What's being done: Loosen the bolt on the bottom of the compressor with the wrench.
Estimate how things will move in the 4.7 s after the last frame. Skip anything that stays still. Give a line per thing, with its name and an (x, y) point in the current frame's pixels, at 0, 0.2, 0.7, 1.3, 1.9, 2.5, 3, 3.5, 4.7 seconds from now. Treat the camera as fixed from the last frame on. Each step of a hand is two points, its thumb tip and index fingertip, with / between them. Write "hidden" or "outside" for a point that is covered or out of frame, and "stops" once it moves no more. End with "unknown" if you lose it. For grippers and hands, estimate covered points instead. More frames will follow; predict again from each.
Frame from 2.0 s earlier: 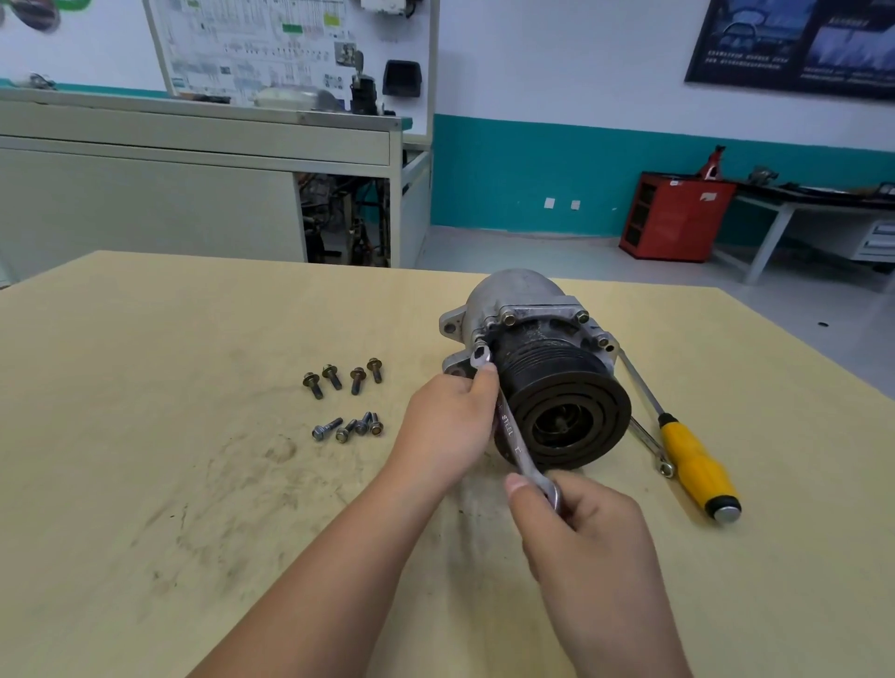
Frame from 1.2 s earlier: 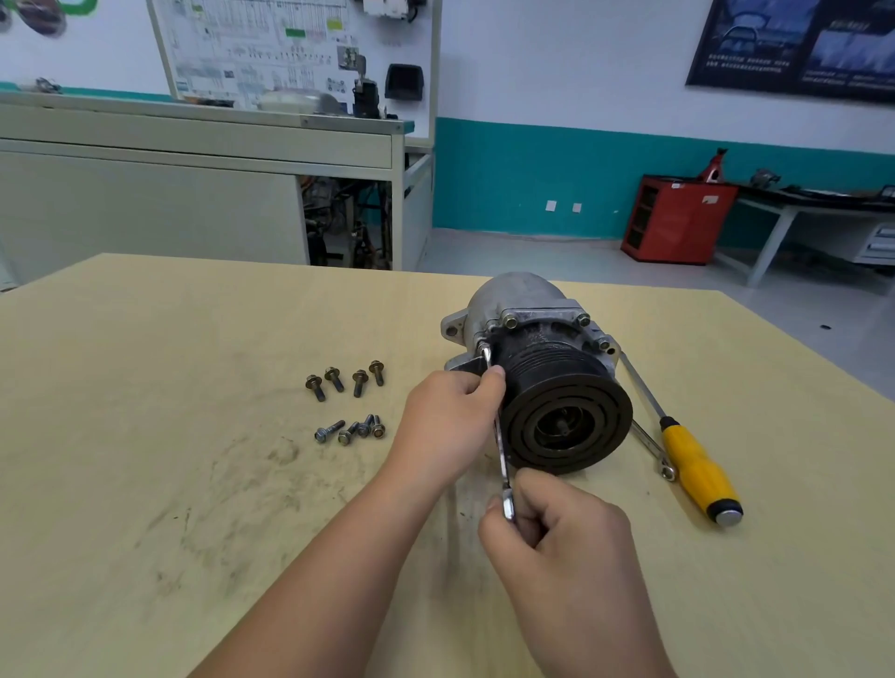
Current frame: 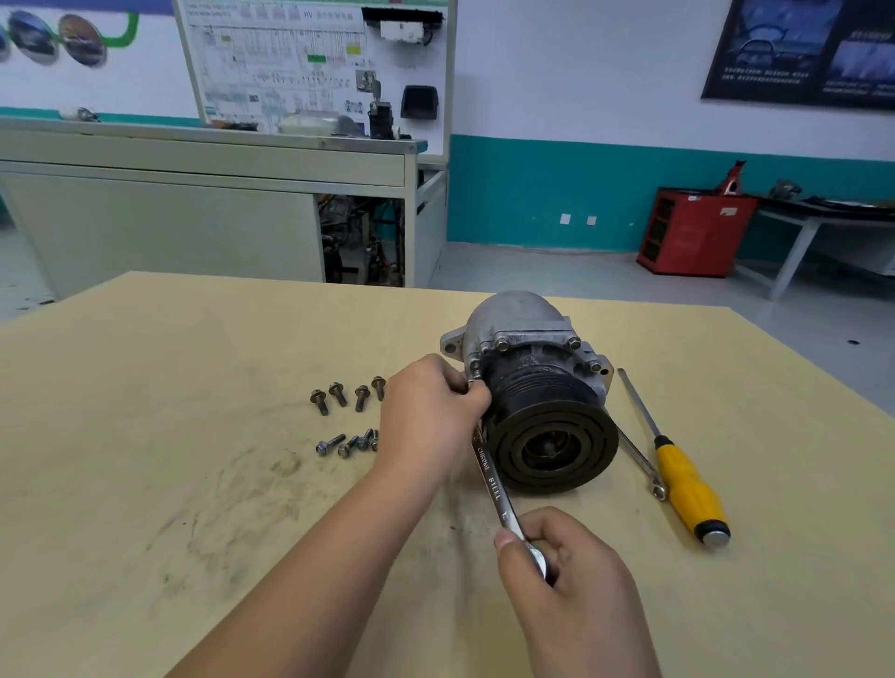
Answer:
silver combination wrench: (496, 489) (493, 488) (541, 431) (529, 419) (533, 412) (544, 405) (543, 402) (543, 409) (543, 397)
short steel bolt: (468, 382) (403, 427) (362, 465) hidden hidden (361, 466) stops
left hand: (473, 377)/(464, 391) (402, 426)/(389, 435) (375, 469)/(340, 447) (520, 361)/(497, 392) (520, 352)/(507, 381) (521, 347)/(509, 381) (526, 347)/(510, 402) (529, 350)/(501, 389) (528, 334)/(493, 380)
right hand: (491, 535)/(502, 569) (492, 532)/(502, 568) (531, 467)/(524, 499) (529, 459)/(515, 486) (536, 448)/(524, 482) (547, 435)/(536, 468) (544, 427)/(527, 456) (553, 432)/(525, 463) (550, 415)/(518, 447)

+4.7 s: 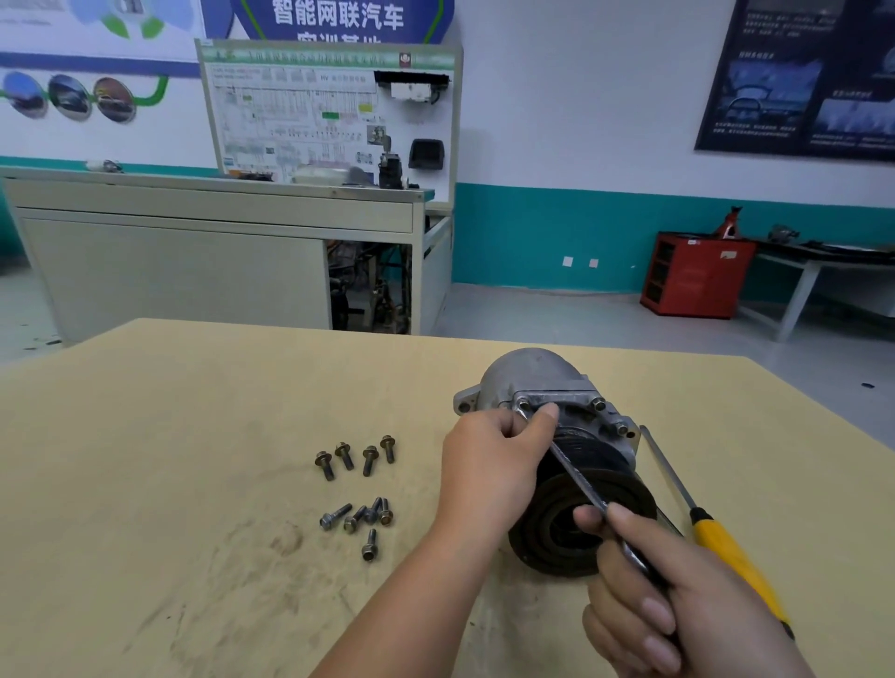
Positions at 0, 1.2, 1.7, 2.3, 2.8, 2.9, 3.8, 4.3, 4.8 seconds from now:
silver combination wrench: (576, 477) (541, 490) (551, 494) (558, 493) (562, 489) (567, 485) (566, 493) (566, 499) (593, 489)
left hand: (552, 400)/(517, 452) (533, 435)/(504, 479) (536, 435)/(537, 482) (552, 421)/(530, 504) (542, 427)/(540, 490) (545, 422)/(539, 485) (536, 424)/(527, 483) (546, 418)/(516, 462) (552, 409)/(529, 469)
right hand: (588, 501)/(554, 543) (517, 532)/(498, 570) (527, 536)/(502, 568) (550, 537)/(568, 581) (567, 528)/(589, 605) (574, 526)/(591, 586) (553, 532)/(536, 582) (563, 522)/(578, 573) (591, 516)/(598, 557)

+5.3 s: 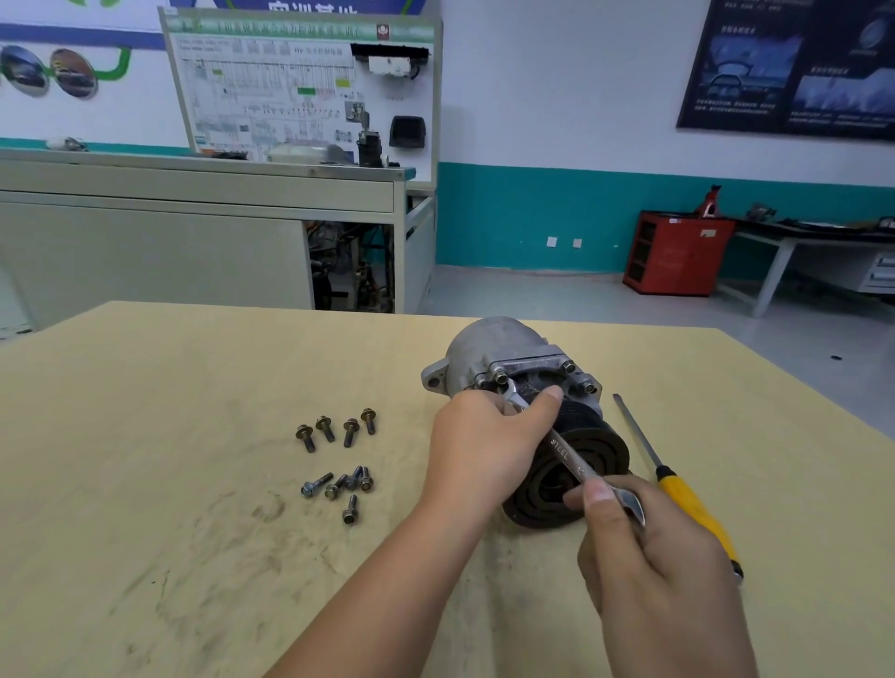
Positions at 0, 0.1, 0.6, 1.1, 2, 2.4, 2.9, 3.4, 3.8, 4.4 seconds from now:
silver combination wrench: (565, 450) (567, 447) (581, 437) (585, 426) (585, 409) (557, 424) (550, 439) (566, 446) (579, 432) (585, 426)
left hand: (559, 384)/(499, 434) (563, 379)/(498, 434) (564, 379)/(501, 432) (562, 380)/(501, 430) (561, 373)/(493, 432) (535, 379)/(531, 435) (524, 402)/(509, 422) (544, 388)/(529, 444) (549, 388)/(556, 449) (582, 403)/(570, 449)
right hand: (573, 465)/(555, 512) (575, 463)/(557, 509) (615, 456)/(590, 501) (615, 438)/(591, 482) (618, 410)/(599, 462) (577, 432)/(587, 461) (542, 470)/(550, 520) (586, 462)/(569, 457) (609, 453)/(603, 480) (595, 454)/(598, 477)

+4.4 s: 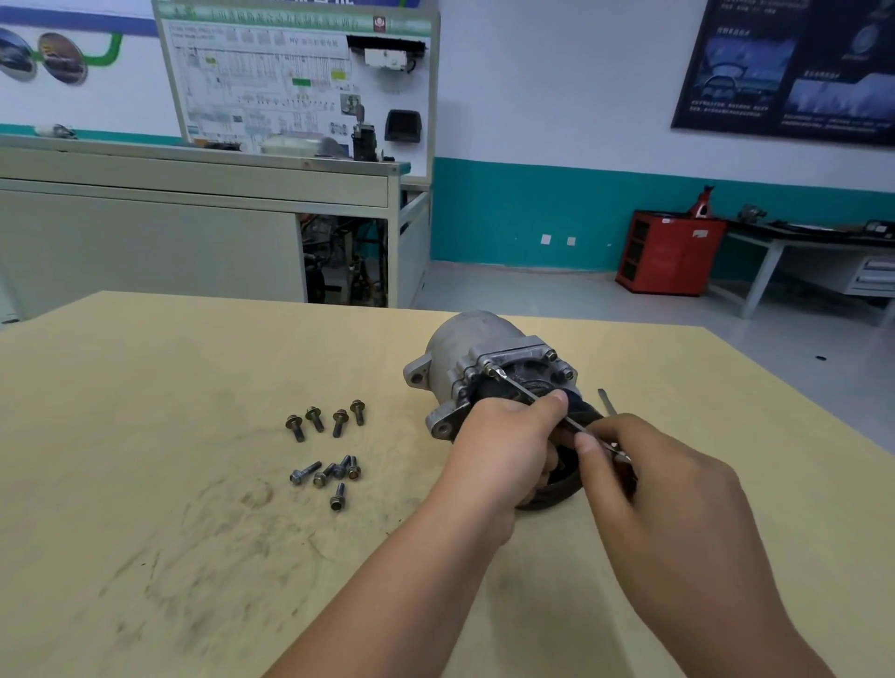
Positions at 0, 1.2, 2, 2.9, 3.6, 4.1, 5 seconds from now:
silver combination wrench: (562, 415) (569, 442) (588, 421) (580, 441) (578, 427) (569, 441) (579, 426)
left hand: (561, 395)/(548, 437) (567, 404)/(542, 477) (567, 394)/(563, 430) (563, 412)/(613, 462) (566, 391)/(628, 441) (564, 398)/(621, 451) (571, 408)/(607, 452)
right hand: (570, 441)/(573, 464) (603, 478)/(611, 507) (626, 463)/(616, 453) (617, 507)/(622, 528) (614, 472)/(627, 481) (605, 502)/(610, 508) (596, 459)/(630, 482)

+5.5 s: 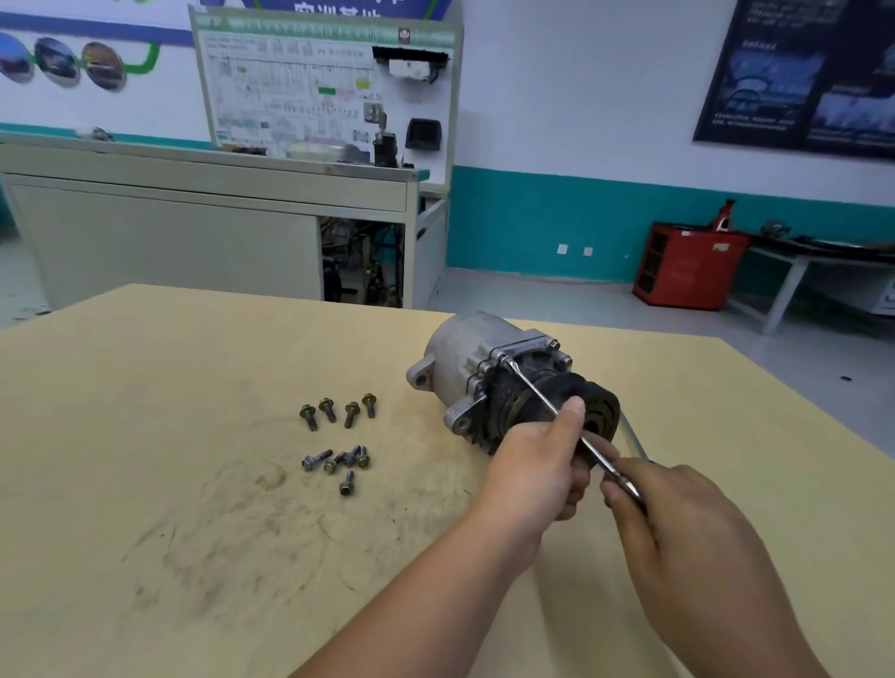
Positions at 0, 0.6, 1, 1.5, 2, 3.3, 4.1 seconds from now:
silver combination wrench: (576, 433) (592, 423) (578, 427) (578, 441) (591, 422) (573, 433) (584, 431)
left hand: (574, 399)/(611, 460) (577, 398)/(587, 451) (569, 406)/(616, 457) (571, 411)/(622, 482) (572, 406)/(583, 454) (557, 402)/(603, 463) (563, 395)/(562, 469)
right hand: (606, 517)/(604, 509) (622, 461)/(650, 497) (607, 454)/(618, 508) (579, 494)/(619, 512) (627, 465)/(647, 490) (575, 481)/(622, 517) (593, 470)/(611, 501)

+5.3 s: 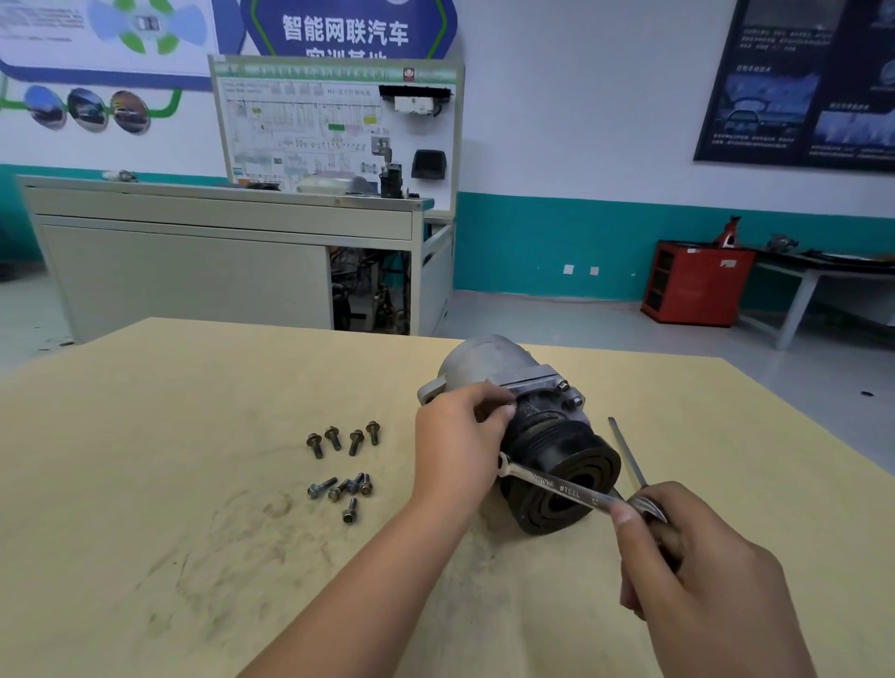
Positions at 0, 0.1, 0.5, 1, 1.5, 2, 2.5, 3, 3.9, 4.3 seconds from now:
silver combination wrench: (573, 491) (574, 494) (572, 499) (572, 505) (576, 494) (674, 437) (635, 435) (642, 450) stops
short steel bolt: (513, 407) (514, 408) (513, 410) (474, 438) (331, 508) (349, 507) stops
left hand: (507, 400)/(515, 394) (491, 407)/(507, 405) (525, 408)/(518, 393) (473, 445)/(480, 439) (337, 508)/(351, 500) (529, 437)/(562, 470) (637, 416)/(685, 435) (645, 429)/(698, 458) (638, 436)/(683, 454) (638, 438)/(686, 458)
right hand: (599, 511)/(613, 547) (599, 514)/(614, 550) (600, 516)/(612, 548) (607, 525)/(616, 557) (605, 497)/(619, 545) (745, 468)/(719, 479) (699, 472)/(686, 500) (699, 484)/(681, 508) (743, 499)/(700, 500) (743, 499)/(695, 499)

